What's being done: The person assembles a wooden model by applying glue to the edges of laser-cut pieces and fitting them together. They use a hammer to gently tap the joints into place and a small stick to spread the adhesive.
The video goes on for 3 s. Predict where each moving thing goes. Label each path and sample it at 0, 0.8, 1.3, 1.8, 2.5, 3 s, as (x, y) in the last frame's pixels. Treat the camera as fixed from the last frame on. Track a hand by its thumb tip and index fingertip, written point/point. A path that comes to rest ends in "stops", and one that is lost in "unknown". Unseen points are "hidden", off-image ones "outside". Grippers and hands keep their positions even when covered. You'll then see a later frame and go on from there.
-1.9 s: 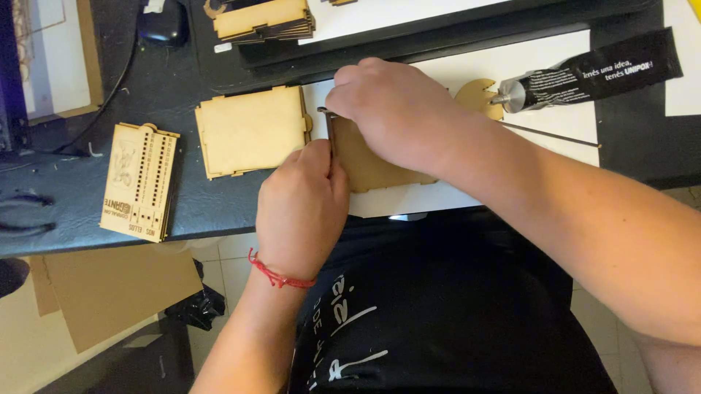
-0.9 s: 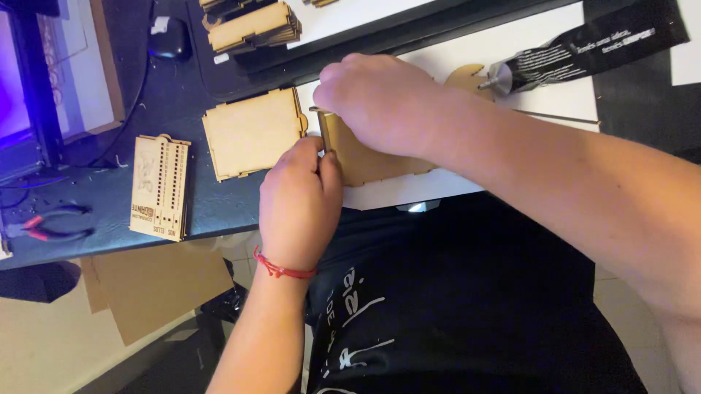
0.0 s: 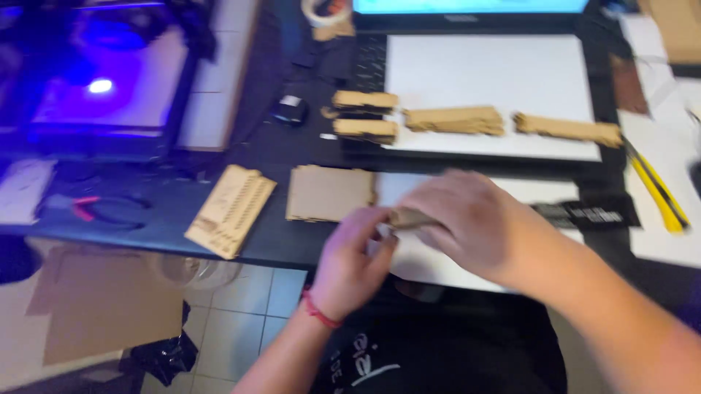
partly assembled wooden box: (422, 222) (431, 230) (432, 229) (435, 226) (430, 227) (445, 224)
left hand: (392, 242)/(395, 217) (397, 245)/(399, 223) (398, 244)/(398, 226) (397, 245)/(400, 222) (406, 246)/(403, 228) (415, 249)/(403, 233)
right hand: (414, 235)/(398, 213) (407, 273)/(407, 207) (437, 248)/(406, 210) (432, 241)/(404, 212) (450, 263)/(442, 191) (489, 223)/(480, 203)

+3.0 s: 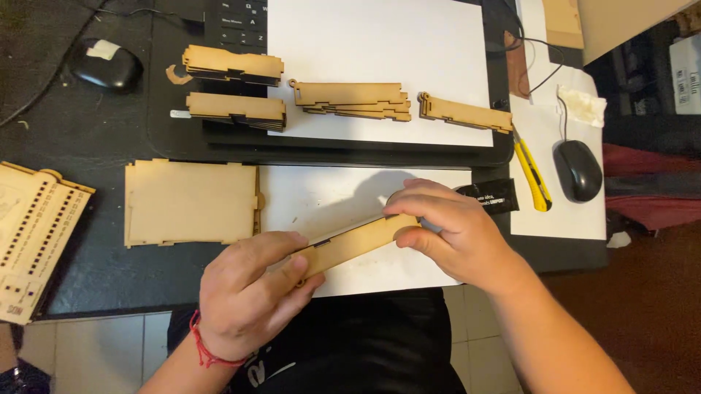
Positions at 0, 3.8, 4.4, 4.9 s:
partly assembled wooden box: (350, 243) (47, 289) (372, 251) (377, 247)
hammer with wooden handle: hidden hidden (511, 312) (459, 304)
left hand: (317, 278)/(301, 265) (47, 294)/(10, 281) (332, 285)/(321, 256) (330, 281)/(325, 250)
right hand: (400, 240)/(388, 211) outside/(624, 33) (564, 381)/(553, 319) (510, 353)/(496, 299)

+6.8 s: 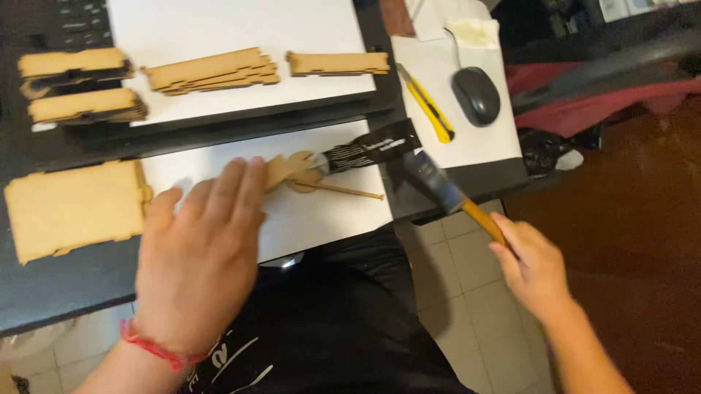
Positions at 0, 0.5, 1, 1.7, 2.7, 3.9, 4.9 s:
partly assembled wooden box: (268, 175) (256, 187) (245, 198) (235, 208) (231, 210) (219, 211) (221, 210)
hammer with wooden handle: (482, 219) (472, 175) (470, 169) (478, 166) stops
left hand: (253, 216)/(257, 160) (251, 216)/(242, 159) (232, 224)/(229, 184) (194, 256)/(173, 213) (193, 251)/(181, 215) (173, 231)/(147, 186) (170, 130)/(129, 142)
right hand: (495, 242)/(494, 216) (498, 176)/(486, 166) (403, 200)/(402, 162) (265, 198)/(254, 179) (219, 227)/(175, 224) (237, 262)/(225, 253) (273, 231)/(263, 225)

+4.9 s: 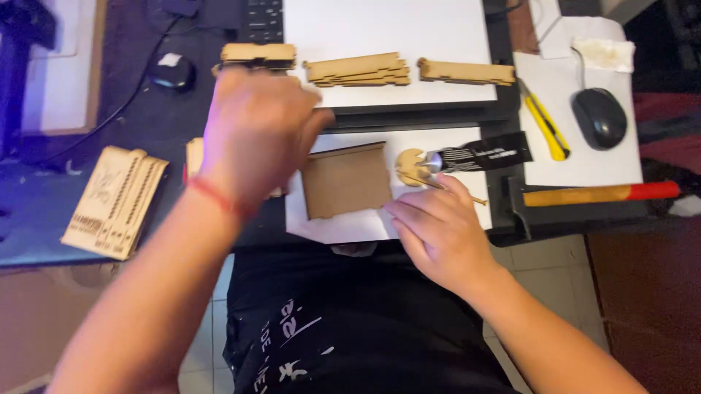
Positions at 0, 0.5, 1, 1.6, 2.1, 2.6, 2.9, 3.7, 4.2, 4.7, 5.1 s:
wooden side strip with loop end: (353, 66) (360, 68) (356, 88) (394, 135) (412, 139) (416, 138) (412, 140) stops
thin wooden glue stick: (455, 190) (455, 190) (455, 190) (455, 190) (445, 185) (447, 193) (446, 191) (429, 195) (434, 199) (426, 208) (423, 207)
left hand: (330, 116)/(300, 121) (331, 86)/(325, 72) (348, 120)/(335, 97) (375, 159)/(378, 163) (396, 162)/(388, 167) stops
right hand: (396, 216)/(389, 208) (477, 209)/(474, 189) (470, 178)/(464, 154) (468, 188)/(462, 165) (445, 188)/(442, 181) (453, 199)/(448, 192) (450, 199)/(446, 190) (434, 203)/(431, 196) (444, 203)/(440, 211) (429, 204)/(422, 208) (426, 201)/(419, 204)

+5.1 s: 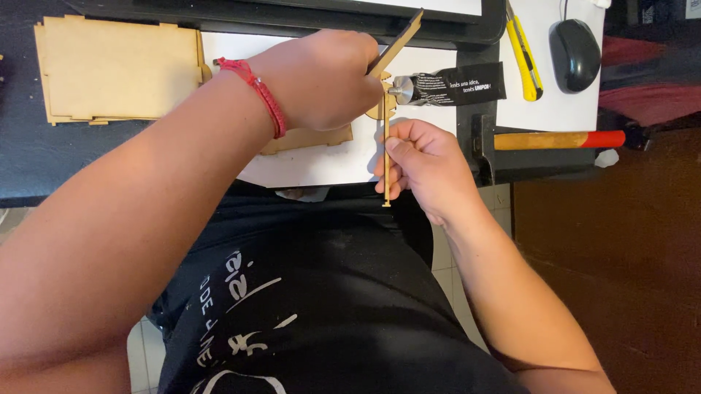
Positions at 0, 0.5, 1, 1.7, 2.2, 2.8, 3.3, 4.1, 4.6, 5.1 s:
wooden side strip with loop end: (381, 63) (383, 62) (383, 61) (381, 60) (379, 53) (335, 65) (376, 124) (310, 111) (326, 194) (328, 226)
thin wooden glue stick: (387, 148) (391, 143) (395, 138) (398, 136) (435, 114) (454, 121) (491, 113) (417, 175) (427, 139) (436, 172)
left hand: (363, 80)/(348, 92) (362, 79)/(351, 91) (360, 78)/(348, 88) (355, 76)/(349, 87) (357, 70)/(350, 79) (318, 106)/(339, 116) (353, 144)/(360, 156) (328, 137)/(328, 161) (322, 206)/(310, 237) (324, 240)/(295, 275)
right hand: (391, 141)/(383, 144) (394, 140)/(391, 135) (396, 144)/(393, 125) (398, 144)/(394, 124) (435, 124)/(438, 99) (462, 126)/(461, 111) (456, 126)/(458, 83) (388, 186)/(396, 156) (429, 147)/(404, 119) (441, 180)/(418, 153)

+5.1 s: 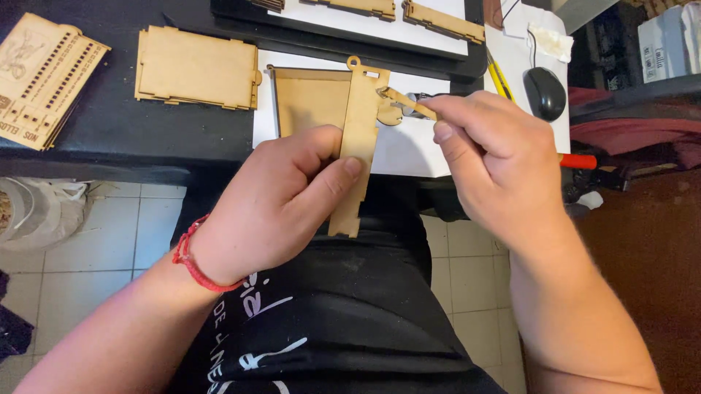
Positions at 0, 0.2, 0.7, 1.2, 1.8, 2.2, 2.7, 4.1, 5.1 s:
wooden side strip with loop end: (357, 149) (361, 164) (363, 174) (372, 177) (373, 183) (373, 169) (375, 162) (381, 160) (384, 161)
thin wooden glue stick: (436, 117) (446, 115) (461, 145) (450, 156) (466, 128) (462, 149) (439, 175) (433, 187) (445, 179)
left hand: (353, 160)/(328, 190) (357, 173)/(330, 203) (356, 184)/(322, 213) (365, 187)/(329, 216) (369, 192)/(337, 218) (369, 183)/(334, 211) (364, 175)/(334, 207) (368, 174)/(354, 211) (366, 178)/(340, 207)
right hand: (440, 121)/(423, 105) (451, 119)/(434, 105) (471, 151)/(448, 143) (451, 160)/(437, 151) (469, 131)/(460, 122) (463, 151)/(456, 133) (443, 177)/(434, 166) (437, 191)/(431, 183) (466, 174)/(450, 169)

